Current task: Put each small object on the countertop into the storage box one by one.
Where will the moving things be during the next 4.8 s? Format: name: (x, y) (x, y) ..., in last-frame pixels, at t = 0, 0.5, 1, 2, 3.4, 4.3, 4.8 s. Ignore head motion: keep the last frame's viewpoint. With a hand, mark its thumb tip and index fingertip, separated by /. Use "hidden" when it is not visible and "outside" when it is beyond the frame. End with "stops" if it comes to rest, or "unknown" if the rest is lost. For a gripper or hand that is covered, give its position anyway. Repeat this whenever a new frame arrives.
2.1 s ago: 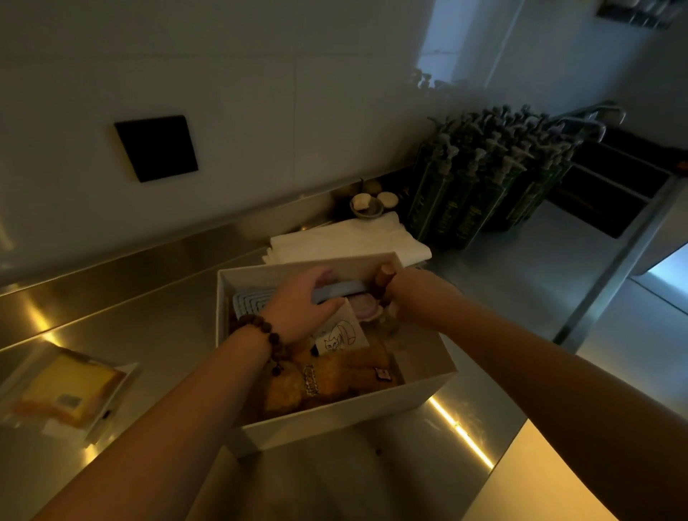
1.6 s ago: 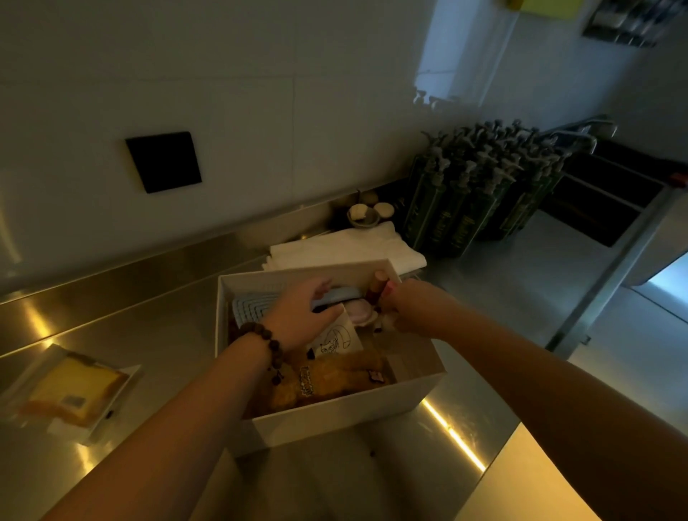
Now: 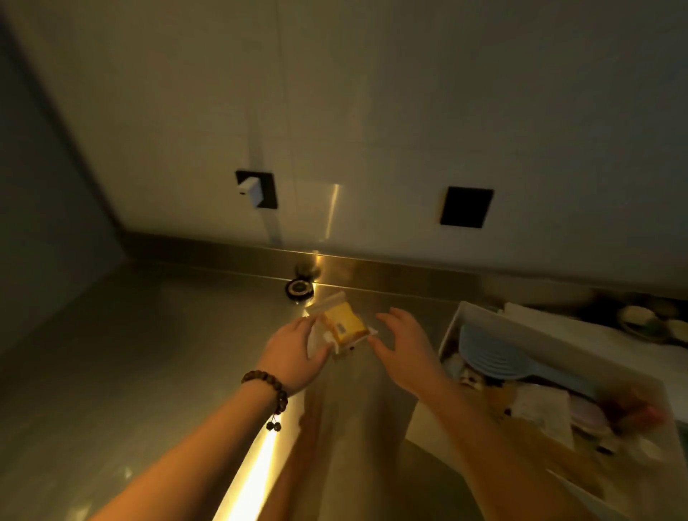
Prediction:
packaged yellow bread slice: (342, 322) (328, 312) (331, 312) (574, 362) (541, 420) stops
round black and gold compact: (300, 289) (300, 289) (303, 287) (474, 293) (606, 433) (601, 460) (601, 460)
white storage box: (548, 414) (548, 414) (548, 414) (548, 414) (548, 414) (528, 418) (523, 421)
left hand: (331, 339)/(316, 311) (299, 316)/(284, 289) (312, 297)/(298, 275) (485, 313)/(466, 270) (592, 459)/(581, 402) (491, 376)/(467, 310) (492, 385)/(461, 331)
right hand: (368, 334)/(374, 311) (317, 331)/(342, 302) (327, 331)/(344, 307) (573, 380)/(572, 335) (683, 412)/(678, 383) (621, 429)/(672, 390) (603, 437)/(647, 395)

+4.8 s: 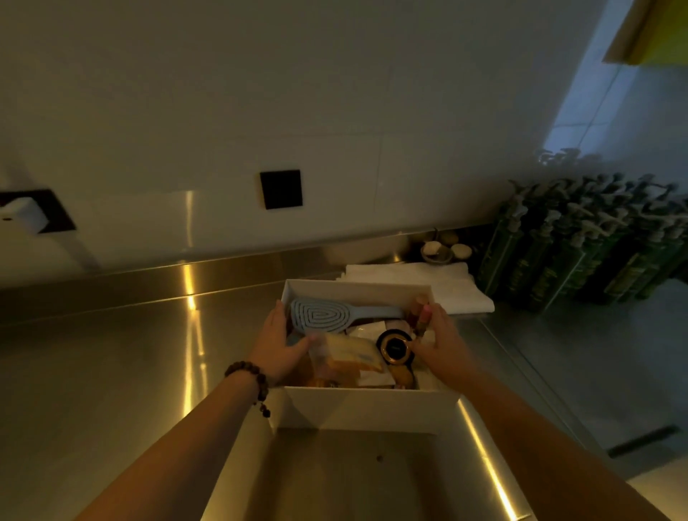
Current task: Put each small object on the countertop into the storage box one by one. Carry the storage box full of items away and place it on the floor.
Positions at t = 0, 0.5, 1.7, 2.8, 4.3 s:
white storage box: (360, 354) (361, 381) (348, 402) outside hidden
left hand: (320, 334)/(292, 298) (336, 385)/(300, 350) (305, 434)/(257, 386) unknown
right hand: (403, 342)/(425, 300) (411, 346)/(412, 304) (398, 357)/(399, 307) outside unknown

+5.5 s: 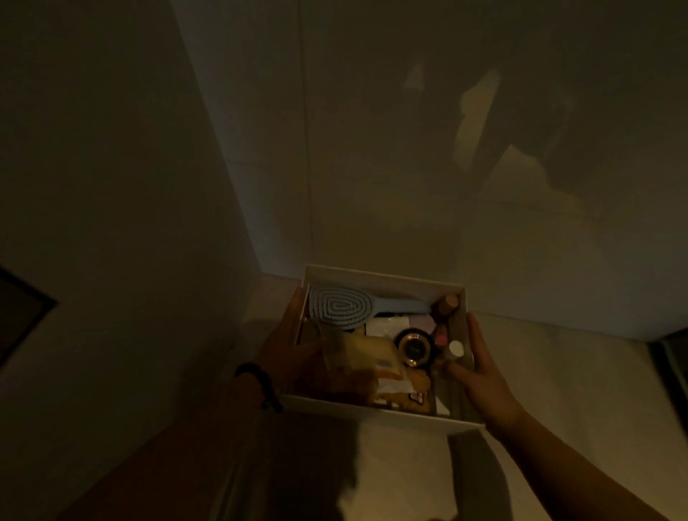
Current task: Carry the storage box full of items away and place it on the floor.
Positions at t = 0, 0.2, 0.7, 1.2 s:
white storage box: (382, 349) (383, 342) (385, 322) (388, 323)
left hand: (327, 328)/(305, 281) (331, 318)/(303, 277) (345, 371)/(307, 298) unknown
right hand: (439, 363)/(463, 311) (438, 347)/(471, 304) (416, 390)/(462, 326) (437, 386)/(479, 342)

